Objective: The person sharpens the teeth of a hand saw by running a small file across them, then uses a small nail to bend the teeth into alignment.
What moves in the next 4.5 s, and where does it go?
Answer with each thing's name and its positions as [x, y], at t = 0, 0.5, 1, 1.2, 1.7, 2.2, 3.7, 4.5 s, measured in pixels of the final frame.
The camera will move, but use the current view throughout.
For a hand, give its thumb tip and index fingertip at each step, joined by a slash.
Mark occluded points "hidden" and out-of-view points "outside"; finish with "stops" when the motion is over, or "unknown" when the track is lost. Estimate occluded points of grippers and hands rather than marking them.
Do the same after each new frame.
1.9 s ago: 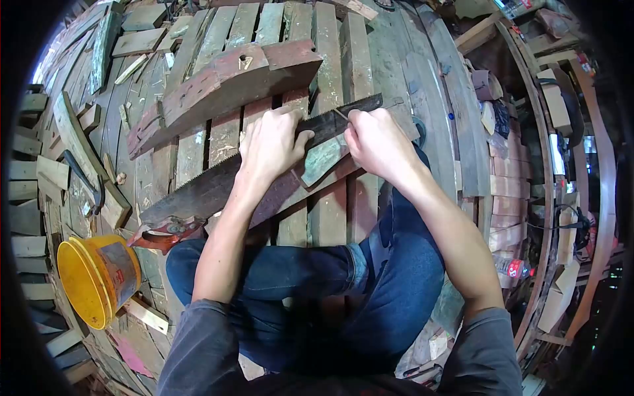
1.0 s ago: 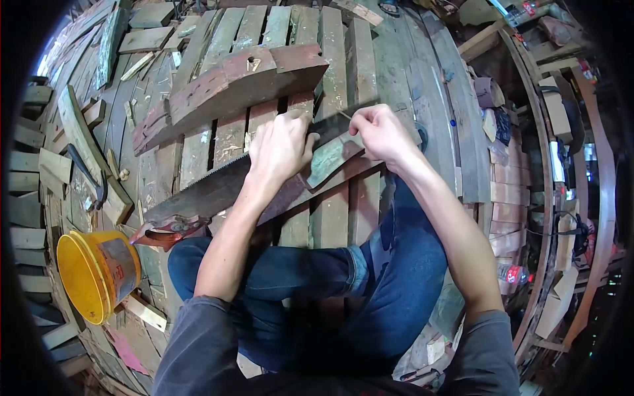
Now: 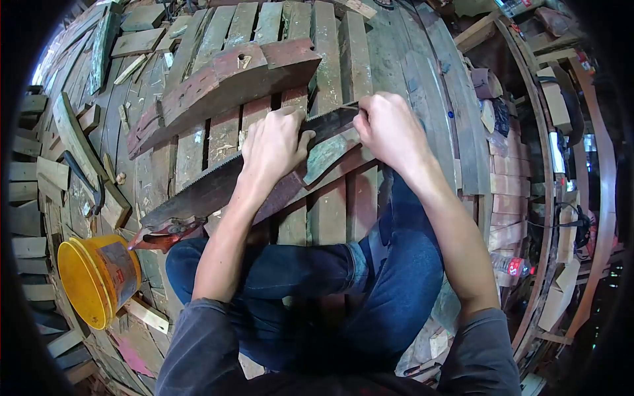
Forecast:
right hand: [359, 114]/[368, 117] [363, 106]/[361, 105] [358, 110]/[359, 110] [359, 107]/[356, 102] [359, 107]/[363, 108] [356, 110]/[363, 110] [358, 118]/[365, 128] [356, 119]/[363, 127]

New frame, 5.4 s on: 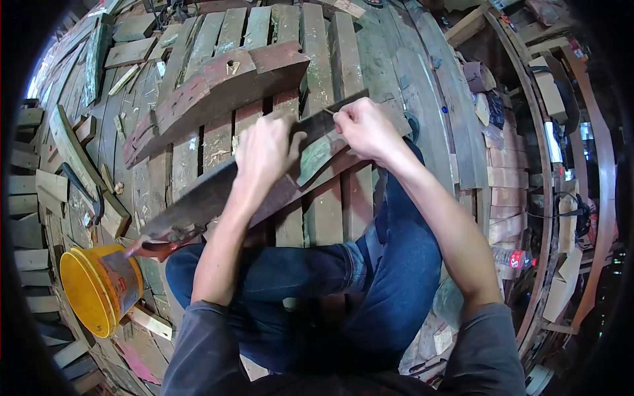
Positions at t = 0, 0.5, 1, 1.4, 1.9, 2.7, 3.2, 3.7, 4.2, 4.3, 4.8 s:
hand saw with red handle: [222, 184] [216, 181] [217, 180] [217, 180] [216, 180] [216, 181] [217, 182] [219, 182] [219, 184] [220, 184] [237, 198]
small thin metal file: [332, 113] [337, 106] [362, 88] [379, 90] [392, 89] [333, 109] [331, 111] [322, 109] [331, 108] [334, 108] [355, 122]
left hand: [303, 136]/[290, 125] [299, 133]/[285, 121] [297, 133]/[284, 121] [298, 133]/[283, 120] [298, 133]/[283, 121] [298, 134]/[283, 123] [297, 134]/[285, 122] [298, 134]/[287, 121] [290, 133]/[281, 125] [291, 134]/[281, 125] [298, 148]/[299, 142]
right hand: [338, 115]/[345, 131] [346, 103]/[354, 125] [370, 81]/[393, 108] [377, 78]/[397, 110] [393, 78]/[404, 109] [340, 114]/[352, 123] [338, 117]/[349, 126] [327, 124]/[343, 128] [338, 109]/[346, 122] [340, 110]/[349, 122] [363, 124]/[369, 127]

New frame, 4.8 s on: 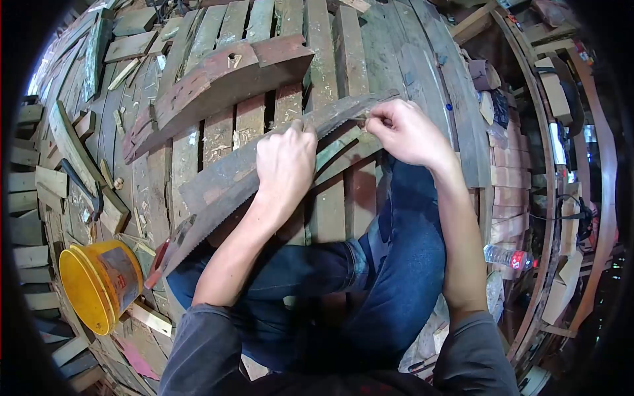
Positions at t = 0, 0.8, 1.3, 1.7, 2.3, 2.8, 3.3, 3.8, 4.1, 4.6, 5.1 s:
hand saw with red handle: [238, 195] [239, 196] [238, 197] [235, 194] [235, 194] [235, 195] [235, 194] [221, 182] [215, 176] [216, 172] [217, 180]
small thin metal file: [361, 119] [354, 130] [354, 130] [349, 136] [361, 123] [354, 133] [357, 127] [363, 100] [357, 108] [349, 110] [337, 108]
left hand: [301, 144]/[303, 138] [303, 150]/[302, 144] [304, 154]/[302, 146] [302, 151]/[300, 144] [304, 154]/[301, 144] [304, 153]/[301, 144] [304, 152]/[300, 143] [300, 138]/[292, 131] [304, 133]/[292, 121] [304, 134]/[293, 118] [301, 131]/[291, 115]
right hand: [369, 121]/[375, 124] [361, 130]/[370, 134] [363, 133]/[370, 136] [364, 135]/[372, 141] [370, 127]/[380, 133] [364, 135]/[376, 140] [364, 132]/[372, 136] [371, 104]/[377, 115] [365, 109]/[373, 120] [356, 115]/[367, 127] [345, 126]/[358, 134]

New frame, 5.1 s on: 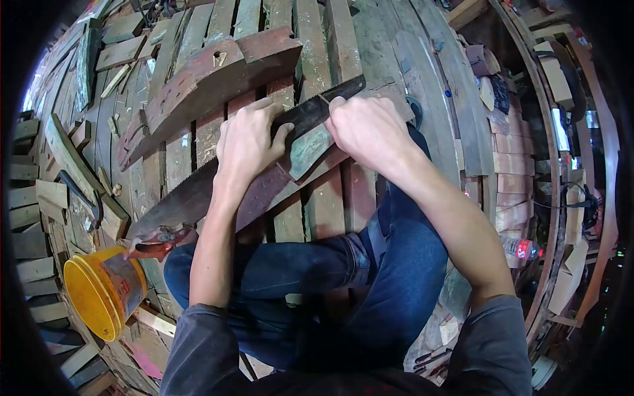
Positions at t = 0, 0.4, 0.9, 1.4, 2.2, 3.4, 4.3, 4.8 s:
small thin metal file: [325, 100] [328, 99] [326, 95] [320, 97] [344, 90] [333, 99] [297, 105] [290, 130]
left hand: [290, 126]/[278, 110] [287, 125]/[275, 111] [286, 125]/[274, 111] [287, 126]/[277, 110] [296, 134]/[283, 121] [295, 130]/[282, 117] [281, 122]/[271, 109] [278, 122]/[269, 110]
right hand: [334, 118]/[350, 126] [331, 103]/[340, 115] [331, 97]/[335, 112] [322, 110]/[338, 119] [346, 95]/[358, 108] [335, 101]/[346, 115] [332, 111]/[311, 87] [334, 127]/[302, 98]

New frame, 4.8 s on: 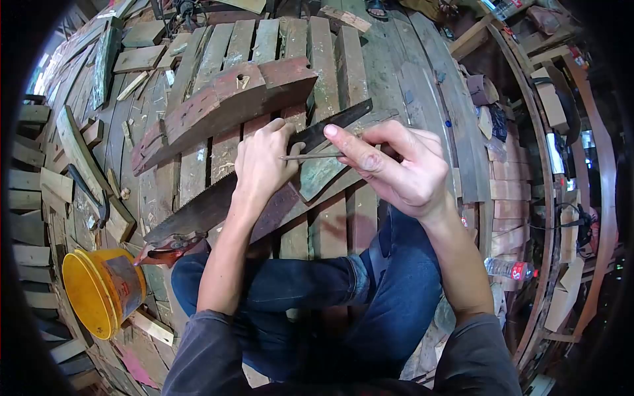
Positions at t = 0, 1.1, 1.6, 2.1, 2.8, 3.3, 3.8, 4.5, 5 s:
hand saw with red handle: [224, 194] [230, 195] [228, 195] [229, 193] [232, 197] [234, 198] [234, 201] [238, 204] [238, 204]
small thin metal file: [317, 155] [354, 137] [360, 129] [350, 134] [363, 122] hidden hidden [358, 131] [356, 133]
left hand: [296, 147]/[288, 135] [312, 160]/[301, 147] [310, 156]/[299, 141] [309, 155]/[299, 143] [313, 159]/[302, 144] [311, 160]/[303, 149] [312, 160]/[303, 149] [316, 164]/[307, 156] [316, 164]/[308, 157]
right hand: [351, 155]/[332, 131] [361, 142]/[371, 154] [368, 131]/[373, 142] [358, 136]/[363, 147] [362, 126]/[367, 141] [355, 123]/[363, 139] [351, 118]/[363, 135] [355, 119]/[368, 137] [352, 119]/[367, 140]

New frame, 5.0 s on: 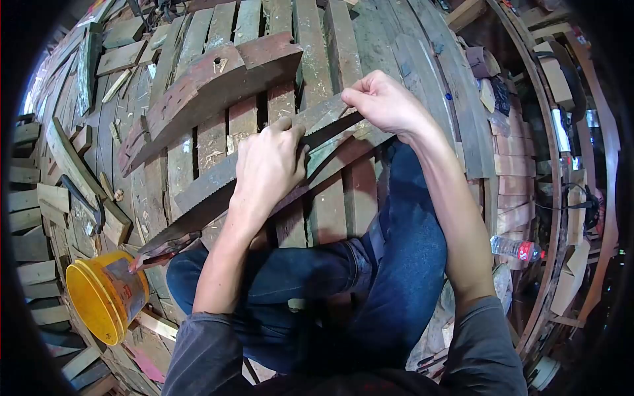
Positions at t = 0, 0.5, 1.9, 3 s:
left hand: [303, 147]/[293, 139] [303, 148]/[295, 139] [304, 147]/[292, 138] [299, 143]/[286, 128]
right hand: [340, 94]/[359, 116] [330, 105]/[347, 110] [342, 98]/[366, 108] [348, 122]/[359, 132]

